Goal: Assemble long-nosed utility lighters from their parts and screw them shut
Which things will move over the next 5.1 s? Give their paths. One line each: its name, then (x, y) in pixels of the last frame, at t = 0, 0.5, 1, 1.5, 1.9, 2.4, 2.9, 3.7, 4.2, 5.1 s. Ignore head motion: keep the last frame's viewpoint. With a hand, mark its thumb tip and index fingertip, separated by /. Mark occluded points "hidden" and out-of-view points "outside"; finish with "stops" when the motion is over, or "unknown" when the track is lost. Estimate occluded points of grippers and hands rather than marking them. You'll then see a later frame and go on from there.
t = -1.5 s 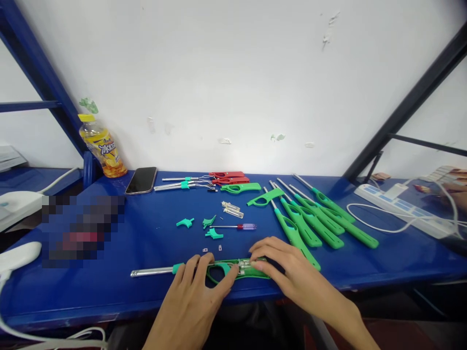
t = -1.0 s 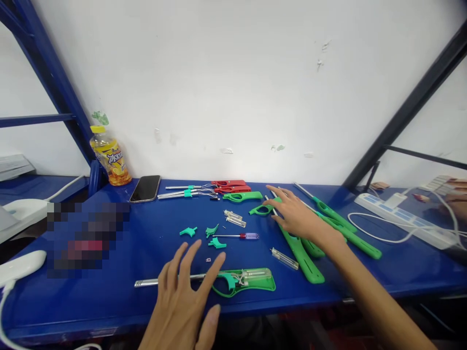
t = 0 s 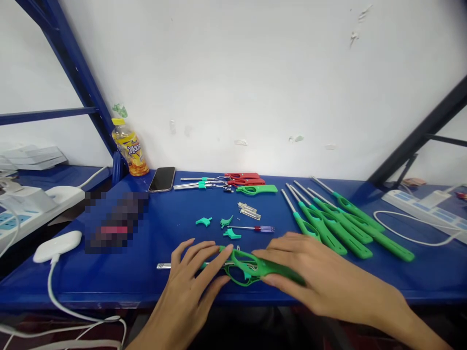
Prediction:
green lighter casing half: (264, 266) (272, 276) (265, 269) (259, 268) (259, 268) (259, 269) (256, 271) (260, 277) (269, 286) (262, 284)
left hand: (218, 268)/(231, 246) (216, 265)/(227, 252) (213, 261)/(224, 259) (215, 260)/(229, 258) (217, 259)/(230, 259) (213, 262)/(231, 257) (212, 268)/(226, 255) (216, 266)/(226, 251) (211, 268)/(231, 264) (208, 266)/(234, 262)
right hand: (264, 280)/(250, 259) (262, 254)/(259, 283) (259, 270)/(247, 262) (256, 281)/(251, 265) (259, 277)/(252, 263) (261, 276)/(250, 262) (272, 287)/(254, 260) (265, 293)/(257, 264) (268, 298)/(255, 268) (258, 290)/(248, 263)

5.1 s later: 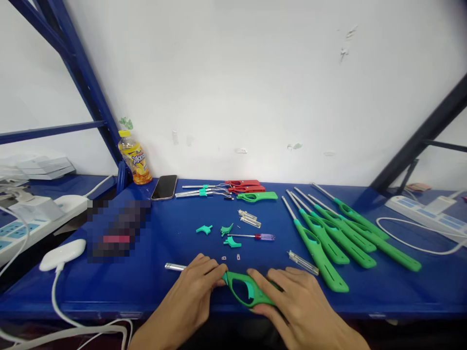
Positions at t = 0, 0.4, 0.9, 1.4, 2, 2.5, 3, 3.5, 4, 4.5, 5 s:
green long-nosed lighter: (231, 280) (227, 275) (230, 274) (231, 269) (236, 281) (236, 281) (238, 275) (229, 266) (231, 270) (234, 274) (243, 283)
green lighter casing half: (260, 292) (254, 280) (258, 278) (260, 273) (266, 283) (267, 288) (268, 279) (259, 265) (261, 271) (265, 276) (273, 281)
left hand: (208, 274)/(233, 270) (206, 269)/(229, 269) (210, 269)/(231, 263) (221, 272)/(229, 255) (216, 276)/(233, 269) (216, 276)/(234, 283) (216, 274)/(238, 265) (219, 270)/(228, 249) (223, 270)/(226, 262) (224, 271)/(226, 268) (217, 284)/(228, 286)
right hand: (257, 298)/(248, 271) (248, 286)/(242, 271) (250, 285)/(245, 279) (257, 285)/(247, 261) (255, 305)/(248, 275) (258, 307)/(247, 271) (255, 304)/(250, 272) (270, 263)/(261, 257) (268, 272)/(269, 269) (267, 283)/(267, 265) (270, 272)/(282, 289)

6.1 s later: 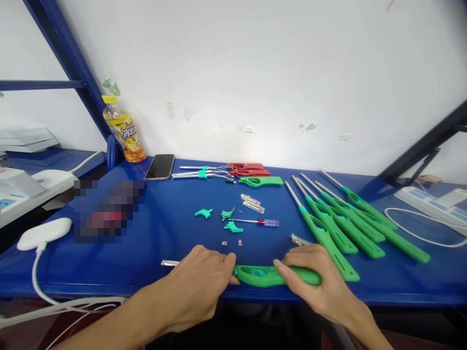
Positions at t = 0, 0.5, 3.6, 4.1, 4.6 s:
green long-nosed lighter: (241, 274) (243, 272) hidden hidden (260, 240)
left hand: (213, 283)/(226, 282) (232, 275)/(232, 269) (209, 255)/(227, 258) (208, 257)/(226, 256) (208, 258)/(228, 261)
right hand: (272, 265)/(287, 287) (280, 291)/(272, 265) unknown

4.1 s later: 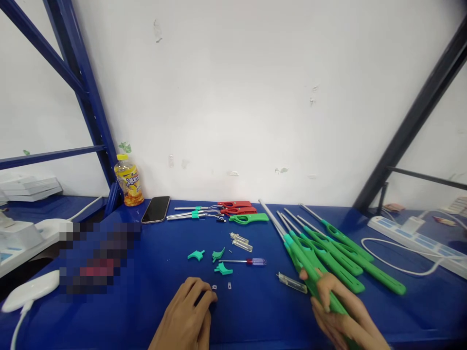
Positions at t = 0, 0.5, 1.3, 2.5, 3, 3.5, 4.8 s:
green long-nosed lighter: hidden (248, 281) (242, 287) (249, 278) (245, 288) (225, 321) (220, 314)
left hand: (199, 306)/(217, 304) (200, 306)/(219, 308) (173, 300)/(174, 281) (182, 300)/(181, 280) (187, 316)/(201, 314) (216, 327)/(233, 307) (220, 320)/(233, 298)

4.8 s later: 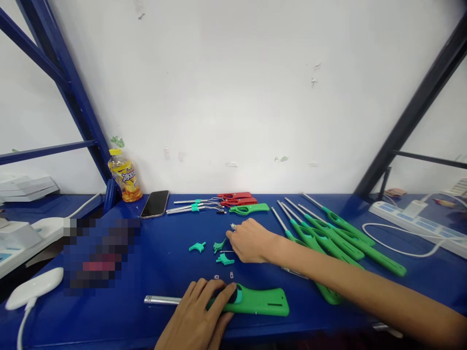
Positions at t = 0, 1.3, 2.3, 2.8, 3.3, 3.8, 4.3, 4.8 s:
small screwdriver with purple and red handle: (230, 252) (230, 252) (230, 252) (230, 252) (230, 252) (230, 252) (250, 252) (286, 228)
left hand: (223, 306)/(235, 285) (226, 307)/(236, 283) (220, 305)/(240, 281) (196, 318)/(248, 292) (254, 309)/(261, 299) (259, 298)/(273, 299) (260, 304)/(279, 300) (261, 302)/(279, 300)
right hand: (230, 249)/(234, 241) (281, 283)/(297, 301) (281, 294)/(292, 310) (279, 297)/(299, 314) (278, 298)/(296, 314) (276, 275)/(289, 283) (260, 252)/(262, 250) (295, 217)/(288, 211)

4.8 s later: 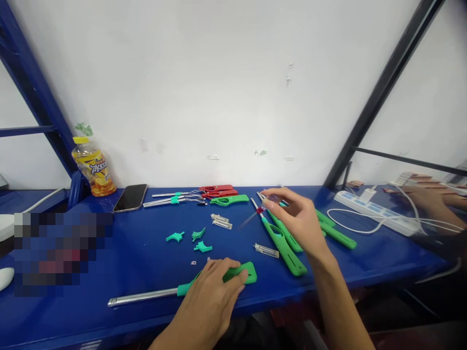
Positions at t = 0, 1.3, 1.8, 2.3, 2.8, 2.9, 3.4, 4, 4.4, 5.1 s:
small screwdriver with purple and red handle: (258, 212) (255, 239) (266, 247) (263, 244) (257, 239) (257, 238) (259, 238) (265, 242) stops
left hand: (234, 282)/(251, 278) (236, 282)/(251, 280) (237, 282)/(252, 277) (238, 280)/(252, 283) (232, 275)/(245, 282) (232, 275)/(245, 281) (221, 282)/(246, 278) (231, 278)/(249, 282) (226, 281)/(246, 281) (226, 281)/(245, 279)
right hand: (264, 201)/(260, 197) (249, 230)/(241, 225) (259, 257)/(260, 251) (255, 269)/(262, 242) (241, 249)/(256, 226) (241, 248)/(255, 226) (246, 245)/(246, 236) (261, 224)/(241, 228) (250, 229)/(243, 230) (248, 237)/(243, 234)

